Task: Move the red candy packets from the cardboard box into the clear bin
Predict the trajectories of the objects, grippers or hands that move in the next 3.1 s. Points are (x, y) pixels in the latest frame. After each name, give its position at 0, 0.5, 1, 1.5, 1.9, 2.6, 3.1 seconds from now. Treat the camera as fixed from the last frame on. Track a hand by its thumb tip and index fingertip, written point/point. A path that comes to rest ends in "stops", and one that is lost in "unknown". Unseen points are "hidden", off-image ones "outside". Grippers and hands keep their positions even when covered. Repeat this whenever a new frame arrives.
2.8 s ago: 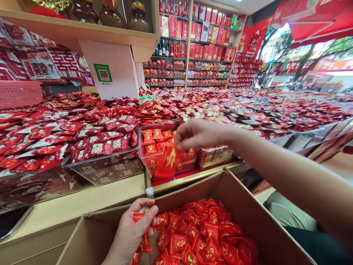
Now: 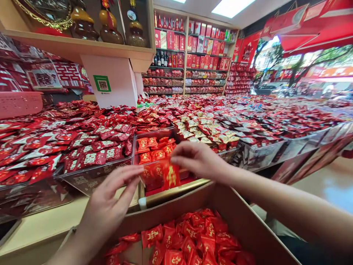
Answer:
red candy packet with gold lettering: (170, 174) (169, 152) hidden hidden hidden hidden hidden
left hand: (143, 183)/(146, 172) (159, 162)/(156, 162) (167, 156)/(162, 158) (166, 159)/(165, 162) (165, 159)/(164, 163) (166, 158)/(164, 162) (177, 230)/(187, 224)
right hand: (173, 164)/(171, 165) (170, 147)/(168, 146) (177, 153)/(172, 153) (180, 156)/(174, 157) (181, 155)/(174, 157) (179, 150)/(172, 152) unknown

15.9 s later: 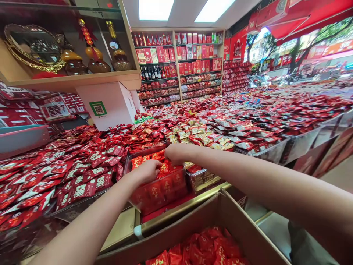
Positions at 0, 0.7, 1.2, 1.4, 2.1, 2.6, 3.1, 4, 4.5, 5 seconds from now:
small bunch of red candy packets: hidden hidden hidden hidden (152, 248) (155, 166) (160, 166) (162, 165) hidden hidden
left hand: (165, 170)/(163, 170) outside unknown
right hand: (175, 164)/(173, 162) (170, 203)/(170, 203) outside outside (157, 254)/(160, 247) (160, 163)/(159, 159) (169, 169)/(163, 162) (173, 160)/(171, 163) outside outside

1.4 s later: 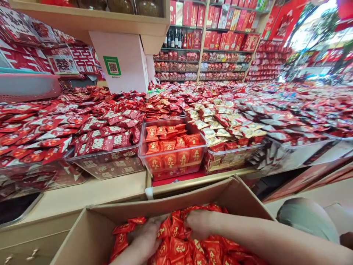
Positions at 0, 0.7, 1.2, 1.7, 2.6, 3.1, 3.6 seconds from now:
small bunch of red candy packets: hidden (171, 206) (175, 134) (179, 135) (182, 134) hidden hidden
left hand: (160, 241)/(164, 224) (176, 220)/(173, 186) (170, 139)/(171, 125) (182, 141)/(180, 141) (180, 139)/(178, 139) unknown
right hand: (193, 241)/(190, 235) (179, 211)/(179, 206) (181, 131)/(180, 127) (189, 140)/(182, 132) (196, 132)/(191, 134) (194, 250)/(179, 234) (178, 231)/(176, 223)

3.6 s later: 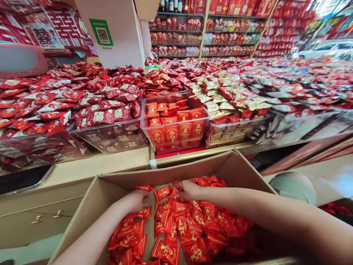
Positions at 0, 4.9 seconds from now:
left hand: (151, 196)/(152, 195) (161, 189)/(162, 188)
right hand: (177, 195)/(176, 189) (163, 211)/(164, 203)

